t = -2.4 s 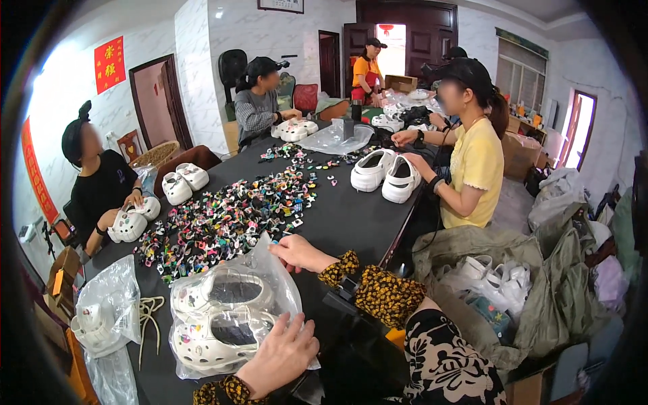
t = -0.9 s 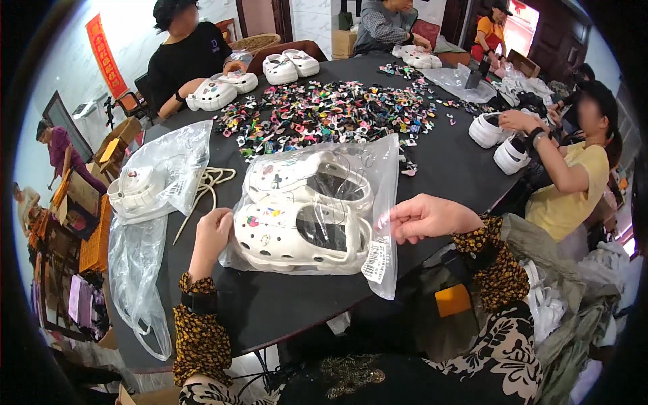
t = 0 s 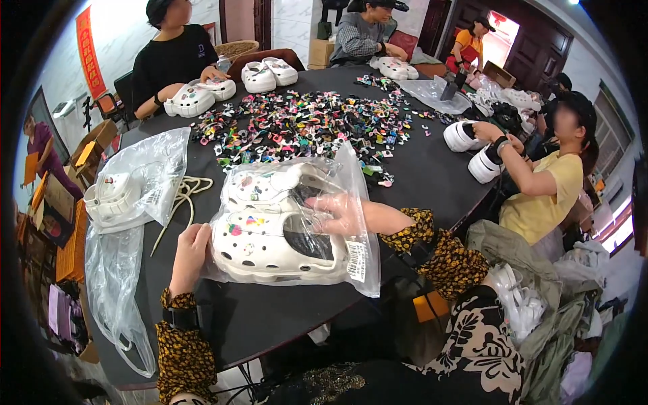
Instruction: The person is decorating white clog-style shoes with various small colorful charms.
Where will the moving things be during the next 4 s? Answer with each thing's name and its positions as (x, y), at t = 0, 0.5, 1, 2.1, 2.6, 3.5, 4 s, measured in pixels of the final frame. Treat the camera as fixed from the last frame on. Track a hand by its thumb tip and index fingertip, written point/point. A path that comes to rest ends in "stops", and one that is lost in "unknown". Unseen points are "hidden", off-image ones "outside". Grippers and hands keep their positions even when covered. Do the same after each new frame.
clear plastic shoe bag: (296, 218) (284, 221) (294, 207) (287, 243) (277, 235) (304, 221) (306, 222)
white clog with strawberry and rainbow charms: (278, 246) (277, 244) (295, 232) (329, 285) (328, 261) (334, 245) (332, 246)
white clog with teal and planet charms: (283, 186) (278, 185) (289, 159) (311, 212) (320, 194) (342, 189) (341, 189)
left hand: (206, 225)/(211, 237) (207, 223)/(212, 229) (204, 217)/(210, 224) (179, 197)/(191, 199) (167, 188)/(173, 201) (250, 315)/(242, 277) (245, 304)/(246, 298)
right hand: (316, 228)/(307, 201) (312, 213)/(308, 205) (344, 199)/(336, 191) (367, 240)/(356, 231) (371, 223)/(366, 216) (389, 250)/(380, 239) (391, 254)/(393, 248)

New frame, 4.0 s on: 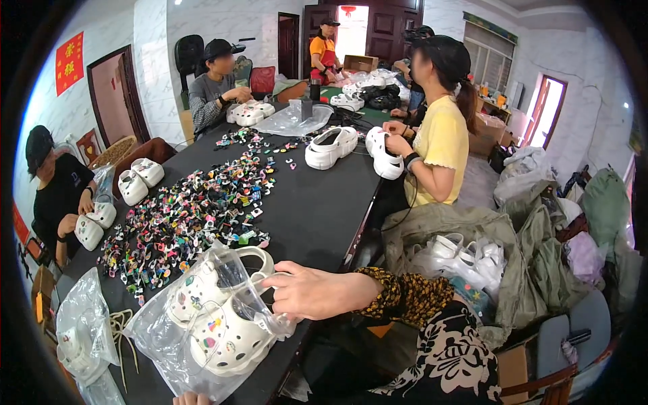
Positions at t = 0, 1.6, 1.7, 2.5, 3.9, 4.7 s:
clear plastic shoe bag: (206, 322) (198, 331) (203, 327) (168, 322) (86, 290) (71, 296)
white clog with strawberry and rainbow charms: (238, 332) (258, 325) (260, 323) (242, 326) (233, 324) (233, 324)
white clog with teal and planet charms: (213, 283) (218, 279) (217, 280) (197, 269) (206, 264) hidden
left hand: (209, 404)/(206, 400) (140, 353)/(131, 346) (147, 340)/(136, 338) (90, 313)/(90, 310) unknown
right hand: (289, 316)/(288, 310) (280, 287)/(273, 275) (280, 284)/(280, 272) (263, 280)/(266, 273) (225, 251)/(223, 244) (99, 289)/(91, 279)

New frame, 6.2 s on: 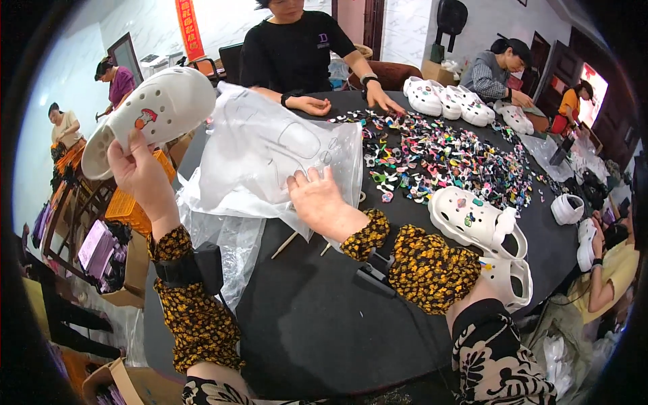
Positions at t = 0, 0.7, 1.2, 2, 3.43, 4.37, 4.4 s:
clear plastic shoe bag: (275, 157) (309, 182) stops
white clog with strawberry and rainbow charms: (501, 281) (501, 281) (501, 281) (491, 288) (413, 237) stops
white clog with teal and planet charms: (476, 223) (476, 223) (476, 223) (495, 238) (440, 283) (431, 287) (431, 287)
white clog with red charm: (150, 116) (272, 142) stops
left hand: (131, 130)/(132, 127) (216, 165)/(207, 149) (454, 285)/(470, 267) (478, 309)/(490, 302) (393, 279)/(413, 264) (398, 288)/(413, 265) (398, 288)/(413, 265)
right hand: (299, 196)/(295, 180) (417, 175)/(422, 156) (533, 247)/(527, 233) (513, 250)/(506, 239) (452, 348)/(434, 338) (519, 181)/(516, 175) (517, 182)/(515, 176)

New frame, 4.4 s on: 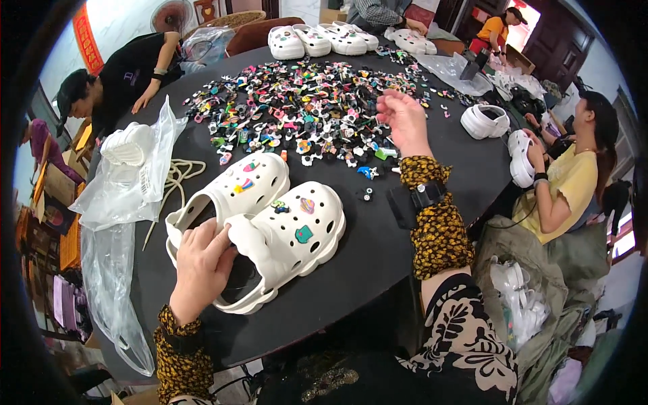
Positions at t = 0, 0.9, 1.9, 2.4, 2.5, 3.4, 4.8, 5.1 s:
bright pink and white charm: hidden (352, 113) (320, 218) (322, 210) (321, 209) (287, 219) stops
right hand: (386, 97)/(383, 92) (353, 106)/(352, 104) (331, 221)/(325, 209) (329, 216)/(330, 210) (328, 215)/(330, 210) (298, 226)/(298, 216) (304, 227)/(291, 217) (304, 232)/(292, 225)

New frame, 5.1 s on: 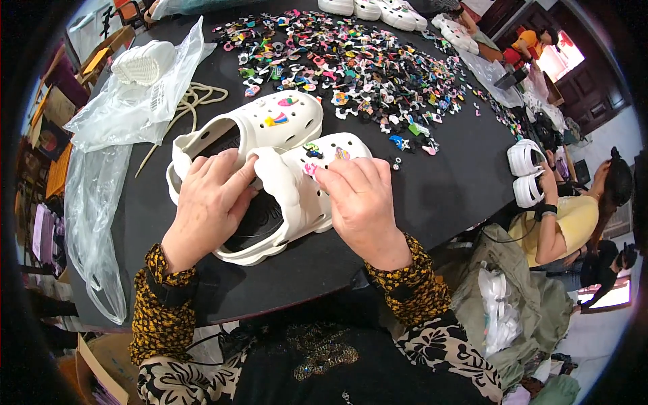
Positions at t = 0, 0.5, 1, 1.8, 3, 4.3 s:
left hand: (244, 191)/(255, 160) (256, 186)/(251, 178) (294, 200)/(297, 185) (287, 204)/(296, 181) (291, 202)/(300, 195) (289, 201)/(299, 189)
right hand: (331, 186)/(322, 175) (327, 191)/(320, 173) (330, 193)/(316, 175) (323, 190)/(320, 176) (326, 183)/(316, 175) (321, 191)/(309, 180)

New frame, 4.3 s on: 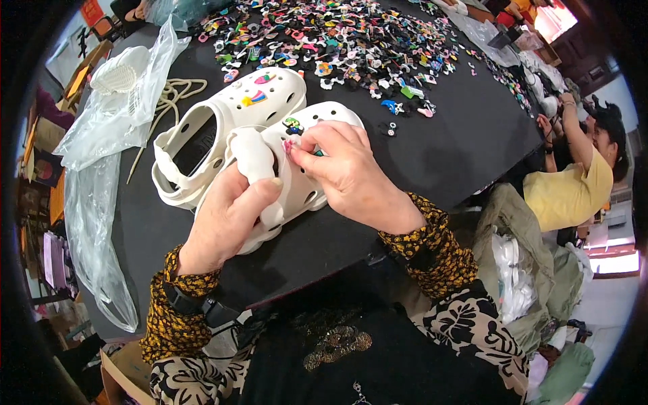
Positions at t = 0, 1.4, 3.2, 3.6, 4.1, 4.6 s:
small pale pink charm: hidden hidden (381, 66) (375, 67) (352, 75) (351, 73)
left hand: (276, 182)/(287, 169) (267, 181)/(271, 169) (273, 194)/(274, 185) stops
right hand: (311, 168)/(297, 157) (450, 42)/(440, 36) (384, 67)/(382, 57) (379, 70)/(376, 58) (359, 73)/(359, 69) (360, 75)/(354, 67)

